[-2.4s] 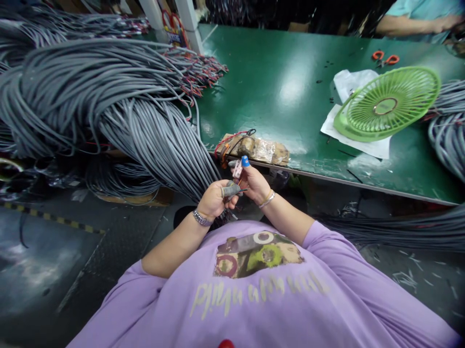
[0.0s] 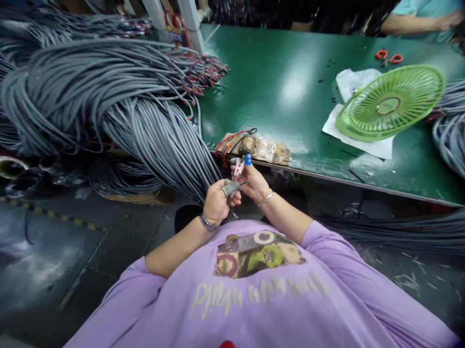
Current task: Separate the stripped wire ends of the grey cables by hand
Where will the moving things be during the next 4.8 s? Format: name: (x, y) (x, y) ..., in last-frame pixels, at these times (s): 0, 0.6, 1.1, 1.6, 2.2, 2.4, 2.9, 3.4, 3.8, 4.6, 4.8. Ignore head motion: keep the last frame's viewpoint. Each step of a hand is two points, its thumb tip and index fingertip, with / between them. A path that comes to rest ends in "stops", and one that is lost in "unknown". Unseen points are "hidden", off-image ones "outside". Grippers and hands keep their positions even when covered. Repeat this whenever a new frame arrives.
grey cables with stripped wire ends: (231, 188) (227, 190) (231, 188) (228, 194) (230, 197) (231, 198) (232, 197) (227, 193) (230, 185) (226, 190) (227, 186)
left hand: (239, 182)/(236, 188) (233, 184)/(232, 189) (237, 183)/(235, 188) (234, 190)/(232, 194) (237, 194)/(234, 201) (239, 195)/(238, 201) (241, 193)/(235, 203) (232, 187)/(232, 194) (235, 180)/(235, 186) (230, 184)/(230, 189) (230, 180)/(231, 186)
right hand: (246, 151)/(236, 164) (244, 160)/(238, 167) (244, 153)/(236, 166) (250, 156)/(240, 166) (236, 186)/(235, 187) (237, 187)/(236, 188) (234, 187)/(237, 188) (245, 162)/(237, 174) (243, 153)/(235, 166) (246, 155)/(236, 169) (246, 157)/(240, 170)

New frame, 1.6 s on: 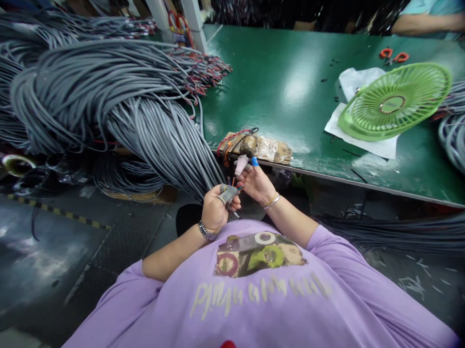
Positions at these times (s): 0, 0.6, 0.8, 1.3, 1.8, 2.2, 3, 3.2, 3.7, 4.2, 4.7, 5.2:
grey cables with stripped wire ends: (229, 192) (231, 196) (233, 196) (233, 196) (228, 192) (231, 184) (227, 189) (228, 185) (230, 183) (230, 186) (230, 192) (237, 198)
left hand: (235, 189)/(233, 193) (238, 192)/(235, 200) (241, 194)/(239, 200) (242, 192)/(236, 202) (233, 186)/(234, 193) (237, 179)/(237, 185) (231, 183)/(232, 188) (232, 179)/(232, 185) (234, 178)/(234, 184) (234, 181)/(234, 187) (235, 191)/(234, 193) (245, 197)/(242, 205)
right hand: (252, 155)/(241, 165) (237, 185)/(236, 186) (238, 186)/(237, 187) (236, 186)/(238, 187) (247, 161)/(239, 173) (244, 152)/(237, 165) (248, 154)/(238, 168) (247, 156)/(242, 169) (247, 152)/(239, 165) (250, 153)/(238, 164) (241, 170)/(238, 182) (235, 191)/(240, 191)

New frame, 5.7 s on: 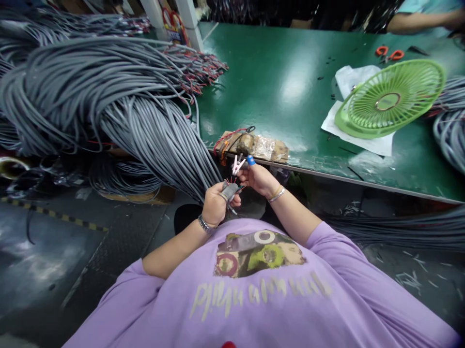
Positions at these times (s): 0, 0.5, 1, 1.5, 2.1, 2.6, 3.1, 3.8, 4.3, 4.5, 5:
grey cables with stripped wire ends: (230, 189) (233, 183) (229, 185) (231, 181) (229, 192) (231, 196) (230, 204) (230, 206) (230, 202) (228, 203) (222, 198)
left hand: (237, 185)/(236, 192) (241, 178)/(240, 185) (234, 181)/(235, 186) (236, 175)/(237, 182) (236, 188)/(235, 193) (239, 192)/(237, 195) (240, 202)/(231, 200) (240, 208)/(237, 211) (236, 200)/(235, 205) (238, 203)/(237, 210) (226, 192)/(228, 201)
right hand: (246, 154)/(238, 170) (245, 148)/(234, 164) (243, 157)/(236, 168) (243, 153)/(235, 167) (252, 166)/(242, 177) (240, 194)/(243, 192) (237, 202)/(240, 199) (238, 201)/(239, 198) (232, 194)/(237, 194) stops

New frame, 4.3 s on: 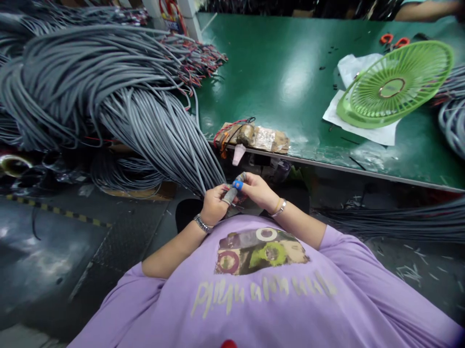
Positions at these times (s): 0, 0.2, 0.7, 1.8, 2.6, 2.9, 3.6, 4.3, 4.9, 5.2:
grey cables with stripped wire ends: (230, 192) (228, 193) (223, 188) (228, 176) (226, 180) (228, 178) (225, 180) (227, 175) (227, 186) (234, 191)
left hand: (237, 191)/(235, 196) (238, 194)/(238, 201) (226, 183)/(229, 192) (237, 171)/(234, 177) (234, 174)/(234, 180) (235, 173)/(234, 178) (231, 174)/(231, 181) (231, 173)/(231, 176) (233, 183)/(233, 189) (244, 191)/(240, 199)
right hand: (232, 184)/(237, 185) (232, 184)/(235, 185) (232, 182)/(238, 185) (244, 139)/(234, 155) (241, 147)/(235, 157) (245, 142)/(233, 156) (242, 146)/(234, 156) (246, 139)/(235, 153) (240, 162)/(237, 174) (233, 181)/(237, 182)

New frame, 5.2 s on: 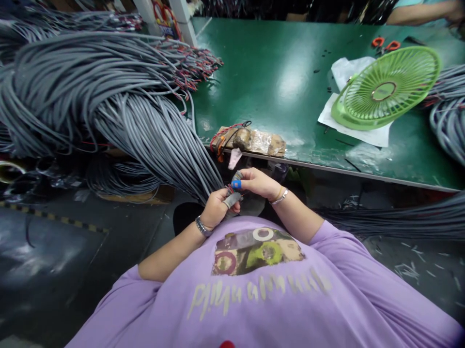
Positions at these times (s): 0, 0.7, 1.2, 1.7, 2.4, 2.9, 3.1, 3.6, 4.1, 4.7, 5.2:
grey cables with stripped wire ends: (231, 195) (227, 195) (219, 190) (222, 181) (224, 180) (223, 182) (224, 181) (222, 185) (222, 182) (226, 182) (224, 193)
left hand: (241, 195)/(237, 203) (237, 194)/(235, 201) (225, 186)/(226, 190) (230, 177)/(232, 184) (231, 177)/(232, 182) (228, 178)/(229, 183) (230, 177)/(230, 183) (228, 180)/(228, 186) (224, 179)/(223, 183) (227, 181)/(225, 185) (225, 193)/(222, 197)
right hand: (230, 186)/(234, 187) (229, 188)/(234, 188) (237, 168)/(238, 178) (240, 148)/(232, 162) (244, 146)/(231, 161) (238, 150)/(231, 161) (238, 150)/(231, 160) (245, 147)/(232, 161) (238, 152)/(236, 162) (238, 147)/(230, 157) (249, 155)/(241, 167)

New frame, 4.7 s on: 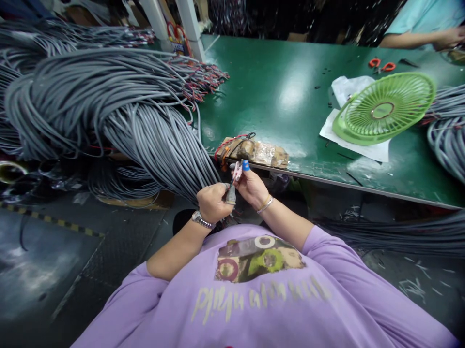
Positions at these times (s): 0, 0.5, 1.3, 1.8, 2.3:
grey cables with stripped wire ends: (230, 191) (227, 202) hidden hidden hidden
left hand: (230, 191)/(229, 195) (228, 202)/(225, 206) (112, 246)/(107, 256) unknown
right hand: (243, 158)/(235, 167) (253, 166)/(244, 177) (259, 197)/(260, 197) (307, 185)/(304, 189) (319, 206)/(316, 198)

